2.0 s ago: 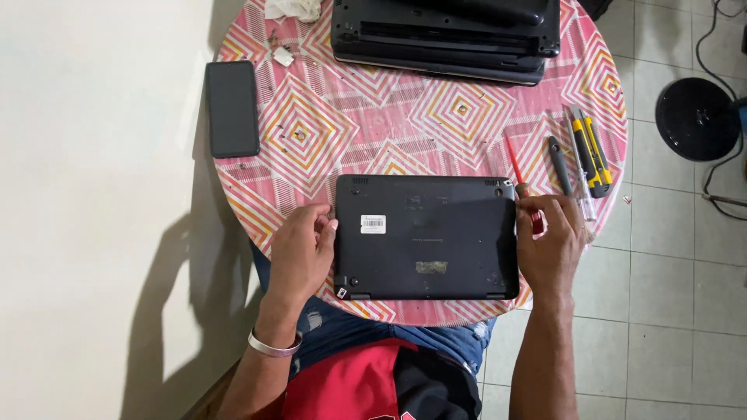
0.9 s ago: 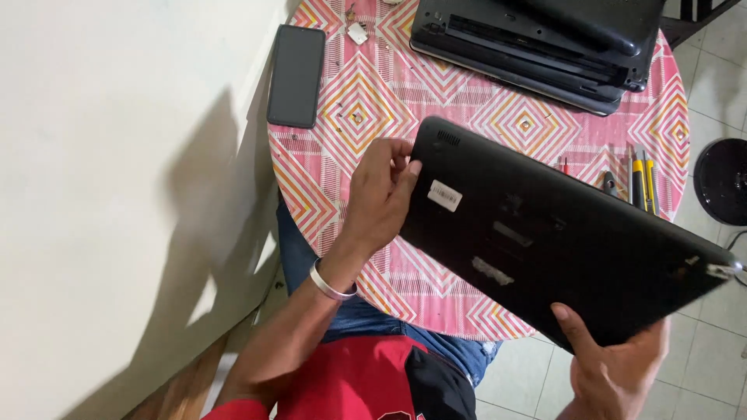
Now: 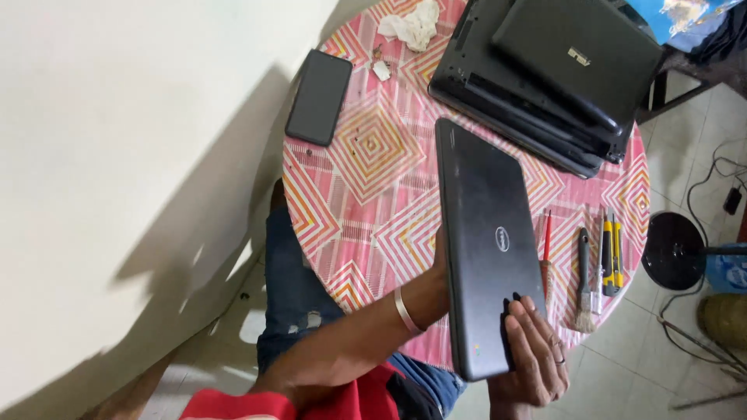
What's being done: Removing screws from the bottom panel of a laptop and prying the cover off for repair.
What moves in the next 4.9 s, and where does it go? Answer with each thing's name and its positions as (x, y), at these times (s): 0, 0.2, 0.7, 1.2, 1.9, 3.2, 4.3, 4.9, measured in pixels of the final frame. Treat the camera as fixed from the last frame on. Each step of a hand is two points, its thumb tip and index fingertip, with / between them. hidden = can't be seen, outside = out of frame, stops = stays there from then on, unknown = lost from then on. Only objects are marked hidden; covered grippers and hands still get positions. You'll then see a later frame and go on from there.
black Dell laptop: (490, 245) (509, 256) (573, 248) (526, 259) (441, 323) (429, 256) (449, 249) (449, 249)
red screwdriver: (545, 259) (545, 259) (545, 259) (545, 259) (545, 259) (545, 259) (611, 299) (720, 298)
left hand: (452, 193)/(474, 192) (467, 190)/(490, 193) (417, 194)/(420, 172) (404, 217)/(412, 201) (386, 214)/(400, 207) (335, 279)/(336, 259) (366, 292)/(359, 269) (552, 282)/(567, 284)
right hand: (511, 327)/(507, 322) (521, 343)/(523, 332) (565, 327)/(603, 308) (537, 334)/(570, 312) (512, 376)/(505, 334) (489, 285)/(519, 272) (571, 297)/(589, 286) (589, 282)/(619, 290)

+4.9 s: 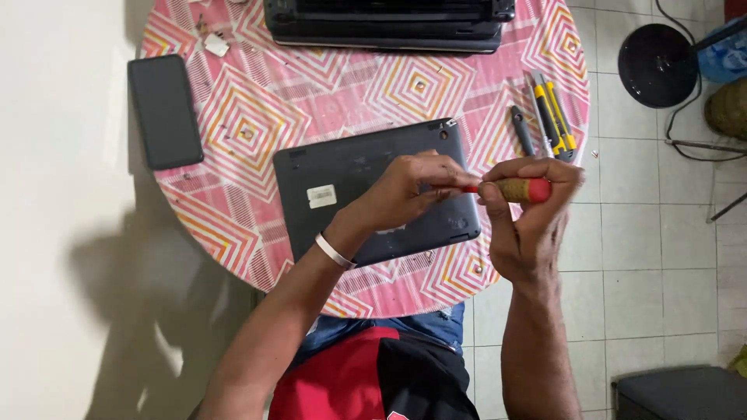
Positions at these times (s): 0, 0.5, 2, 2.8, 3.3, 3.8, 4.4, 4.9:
red screwdriver: (496, 189) (481, 169) (479, 146) (461, 134) (477, 134) (474, 134) (464, 134) (475, 130)
left hand: (466, 189)/(480, 184) (456, 176)/(470, 166) (456, 173)/(461, 164) (461, 167)/(457, 168) (462, 169)/(460, 166) (463, 170)/(462, 167) (467, 172)/(439, 164) (470, 169)/(439, 169)
right hand: (490, 176)/(523, 170) (478, 161)/(500, 148) (507, 121)/(466, 96) (500, 95)/(473, 81) (525, 105)/(477, 95) (488, 109)/(491, 92) (485, 106)/(488, 84) (478, 104)/(486, 81)

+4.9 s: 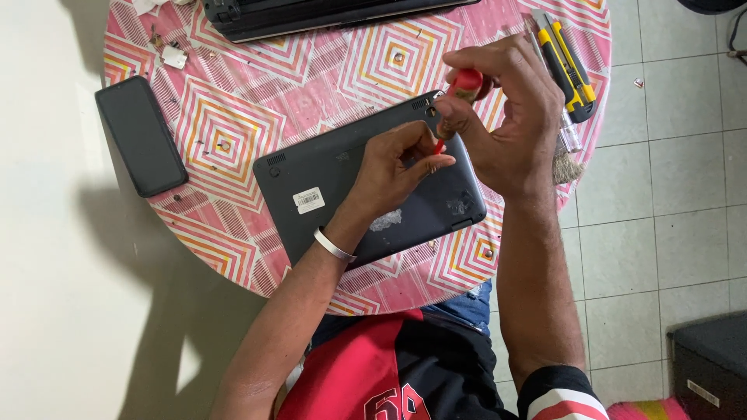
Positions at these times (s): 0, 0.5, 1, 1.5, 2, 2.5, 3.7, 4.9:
red screwdriver: (451, 117) (451, 119) (539, 160) (472, 242) (487, 221) (447, 242) stops
left hand: (453, 159)/(422, 162) (454, 159)/(426, 157) (417, 176)/(441, 135) (417, 165)/(431, 131) (412, 162)/(423, 128) (414, 162)/(423, 154) (422, 176)/(421, 171) (427, 175)/(423, 172)
right hand: (434, 97)/(445, 63) (438, 99)/(472, 48) (529, 108)/(530, 98) (429, 181)/(441, 170) (428, 188)/(433, 166) (449, 181)/(440, 163) (455, 189)/(460, 167) (457, 192)/(463, 174)

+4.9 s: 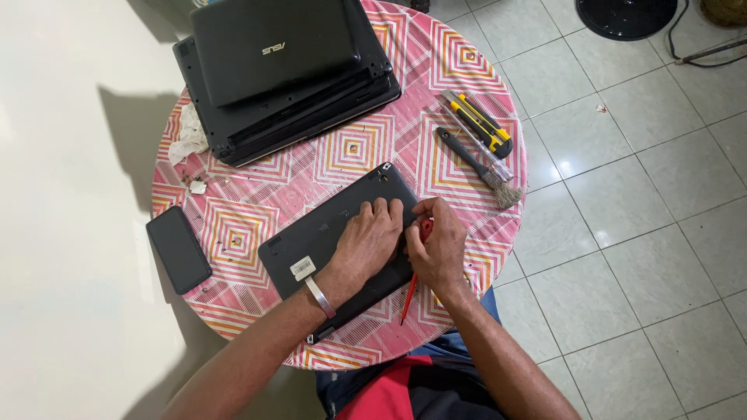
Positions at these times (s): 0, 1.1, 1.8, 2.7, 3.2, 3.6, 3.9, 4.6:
red screwdriver: (414, 274) (416, 273) (412, 276) (414, 274) (414, 276) (427, 271) (426, 218) (381, 221)
right hand: (416, 229)/(416, 214) (416, 227)/(416, 216) (418, 227)/(417, 216) (420, 227)/(420, 215) (420, 226)/(422, 216) (435, 211)/(446, 197) (459, 170)/(467, 151) (394, 194)/(388, 170)

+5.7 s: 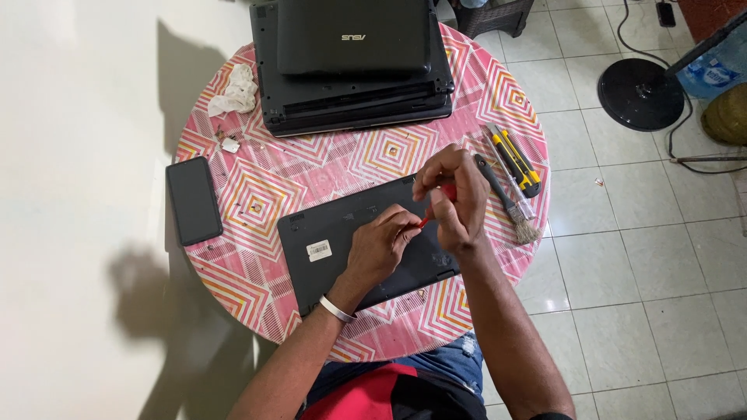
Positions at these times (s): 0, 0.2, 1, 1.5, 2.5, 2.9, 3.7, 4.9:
red screwdriver: (432, 210) (428, 207) (429, 205) (479, 222) (462, 249) (461, 250) (461, 247) (328, 225)
left hand: (417, 224)/(420, 227) (418, 224)/(418, 227) (415, 232)/(418, 227) (415, 234)/(414, 229) (334, 199)/(321, 208) (232, 226)/(235, 223) (257, 266)/(259, 244) (281, 277)/(290, 257)
right hand: (433, 189)/(427, 178) (416, 177)/(427, 159) (437, 191)/(432, 165) (506, 192)/(503, 172) (478, 217)/(475, 201) (478, 215)/(474, 199) (476, 212)/(473, 199) (340, 210)/(326, 181)

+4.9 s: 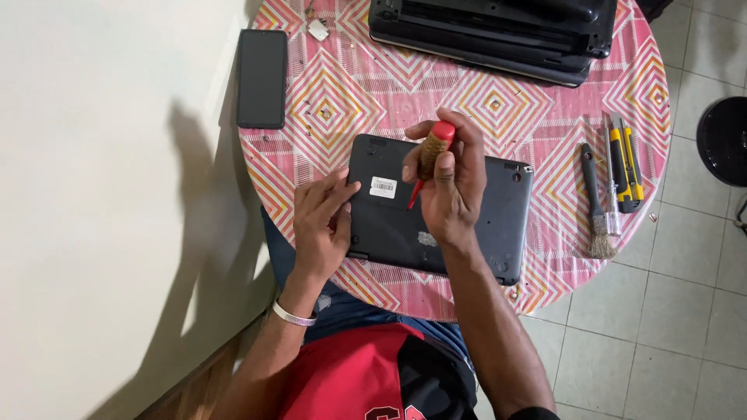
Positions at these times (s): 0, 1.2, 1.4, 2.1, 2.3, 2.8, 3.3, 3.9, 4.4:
red screwdriver: (427, 166) (394, 154) (391, 159) (386, 163) (386, 165) (381, 161) (388, 166) (391, 180) (394, 172)
left hand: (340, 201)/(359, 184) (387, 190)/(388, 182) (387, 189)/(386, 182) (389, 190)/(382, 189) (388, 190)/(380, 191) (389, 192)/(379, 192) (390, 196)/(391, 183) (413, 167)/(417, 158) (413, 170)/(418, 151)
right hand: (451, 155)/(444, 114) (401, 156)/(396, 102) (392, 160)/(385, 111) (392, 174)/(405, 123) (375, 189)/(406, 124) (380, 179)/(392, 126) (392, 172)/(398, 128) (376, 213)/(374, 179) (380, 196)/(382, 203)

